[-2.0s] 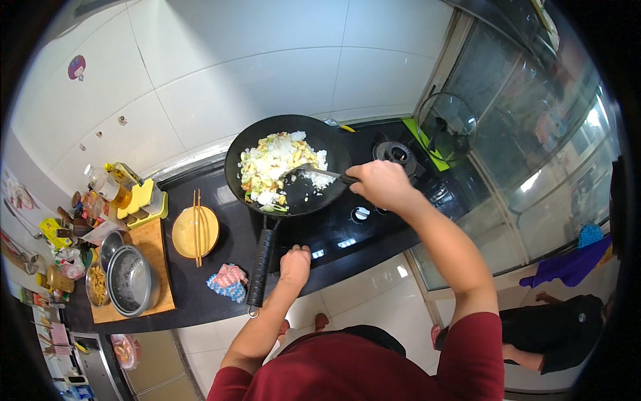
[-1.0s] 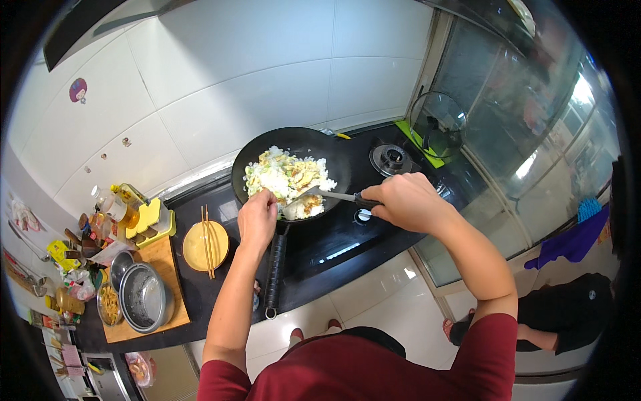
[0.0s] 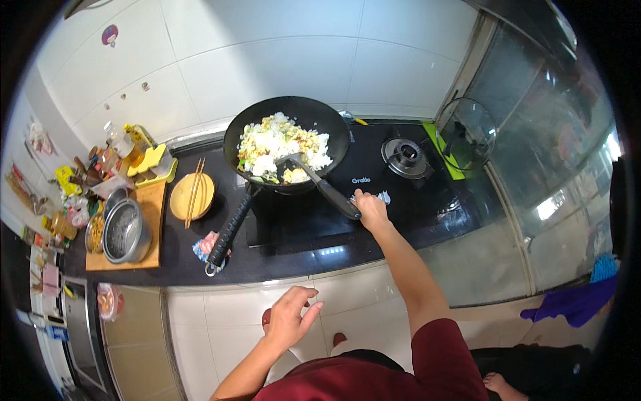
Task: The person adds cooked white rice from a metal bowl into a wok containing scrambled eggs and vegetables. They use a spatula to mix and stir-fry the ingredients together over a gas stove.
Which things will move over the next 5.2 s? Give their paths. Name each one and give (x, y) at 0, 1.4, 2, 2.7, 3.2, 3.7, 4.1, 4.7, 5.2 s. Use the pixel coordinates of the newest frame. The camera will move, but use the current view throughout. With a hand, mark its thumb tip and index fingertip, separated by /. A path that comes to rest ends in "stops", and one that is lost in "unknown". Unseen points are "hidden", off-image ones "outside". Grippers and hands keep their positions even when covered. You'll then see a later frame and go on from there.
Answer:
metal spatula with black handle: (319, 181) (319, 181) (319, 181) (319, 181) (311, 178) (274, 178) (311, 139) (308, 124) (313, 154)
left hand: (322, 304)/(316, 295) (338, 315)/(333, 308) (340, 318)/(335, 311) (338, 325)/(333, 317) (214, 269)/(231, 269) (238, 229)/(243, 224) (229, 232)/(232, 227) (214, 225)/(219, 219) (217, 226)/(224, 212)
right hand: (352, 202)/(361, 198) (360, 194)/(369, 191) (362, 192)/(372, 191) (370, 196)/(379, 186) (335, 204)/(345, 189) (306, 188)/(305, 181) (346, 149)/(341, 142) (338, 136)/(333, 128) (371, 175)/(356, 160)

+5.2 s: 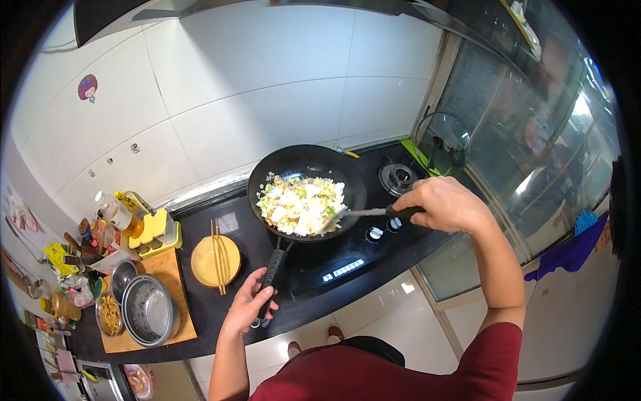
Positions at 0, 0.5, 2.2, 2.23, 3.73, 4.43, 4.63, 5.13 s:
metal spatula with black handle: (369, 213) (353, 194) (348, 210) (345, 213) (329, 209) (329, 209) (333, 204) (331, 210)
left hand: (271, 288)/(268, 272) (277, 292)/(266, 269) (283, 296)/(269, 271) stops
right hand: (414, 220)/(398, 209) (386, 204)/(380, 195) (385, 228)/(372, 215) (382, 230)/(371, 217) (363, 223)/(351, 214) (364, 223)/(352, 216) (368, 218)/(355, 206) (367, 225)/(350, 218)

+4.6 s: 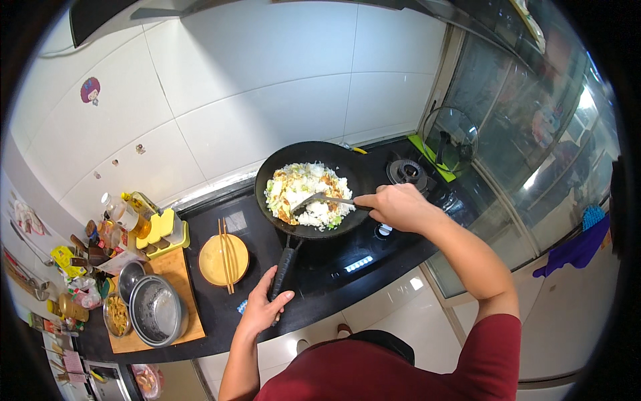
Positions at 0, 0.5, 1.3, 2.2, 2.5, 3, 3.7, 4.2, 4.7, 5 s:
metal spatula with black handle: (339, 200) (337, 207) (324, 204) (360, 170) (342, 168) (357, 198) (358, 181) (335, 181) (377, 213) (340, 188)
right hand: (374, 214)/(361, 202) (373, 222)/(357, 214) (352, 219)/(339, 209) (391, 184)/(382, 174) (366, 172)/(357, 169) (405, 207)/(389, 196) (395, 189)/(387, 180) (367, 190)/(357, 183) (419, 220)/(402, 209) (373, 203)/(363, 195)

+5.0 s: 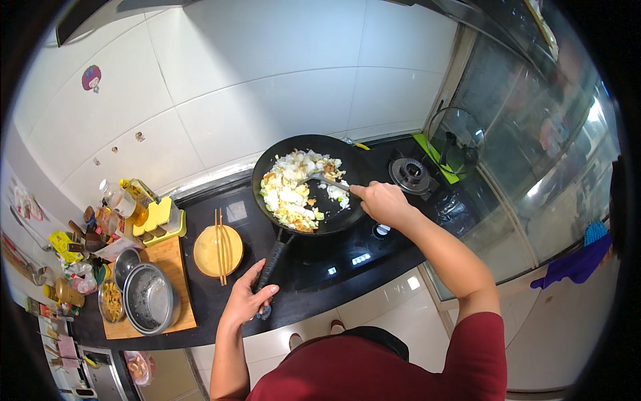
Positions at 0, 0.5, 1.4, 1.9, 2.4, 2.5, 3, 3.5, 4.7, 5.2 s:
metal spatula with black handle: (335, 184) (309, 191) (330, 191) (337, 216) (357, 173) (364, 164) (321, 200) (353, 214) (340, 173) (341, 159)
right hand: (369, 201)/(360, 193) (346, 213)/(331, 200) (370, 203)/(354, 187) (379, 232)/(364, 218) (392, 187)/(384, 172) (386, 176)/(382, 165) (371, 209)/(349, 200) (400, 222)/(381, 211) (373, 181)/(362, 174) (379, 171)/(367, 157)

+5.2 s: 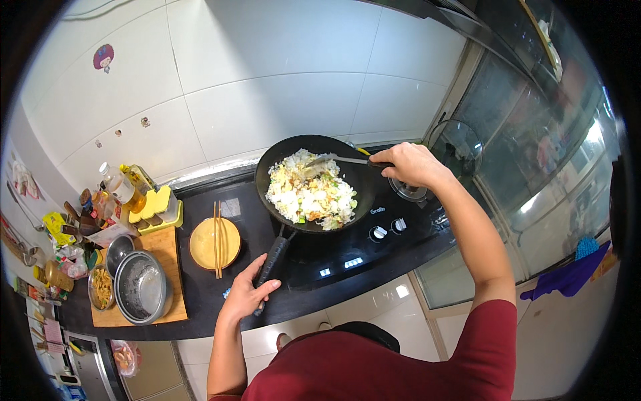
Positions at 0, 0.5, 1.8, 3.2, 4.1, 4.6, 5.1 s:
metal spatula with black handle: (350, 160) (332, 174) (357, 182) (346, 199) (354, 191) (321, 173) (348, 216)
left hand: (280, 283)/(268, 258) (279, 283)/(267, 257) (278, 286)/(265, 261) (281, 283)/(268, 258) (278, 281)/(266, 258) (268, 302)/(262, 271) (279, 290)/(266, 261)
right hand: (385, 175)/(375, 161) (358, 188)/(358, 188) (389, 193)/(383, 182) (380, 217)/(370, 205) (392, 218)/(386, 201) (342, 192)/(337, 180) (390, 234)/(377, 217)

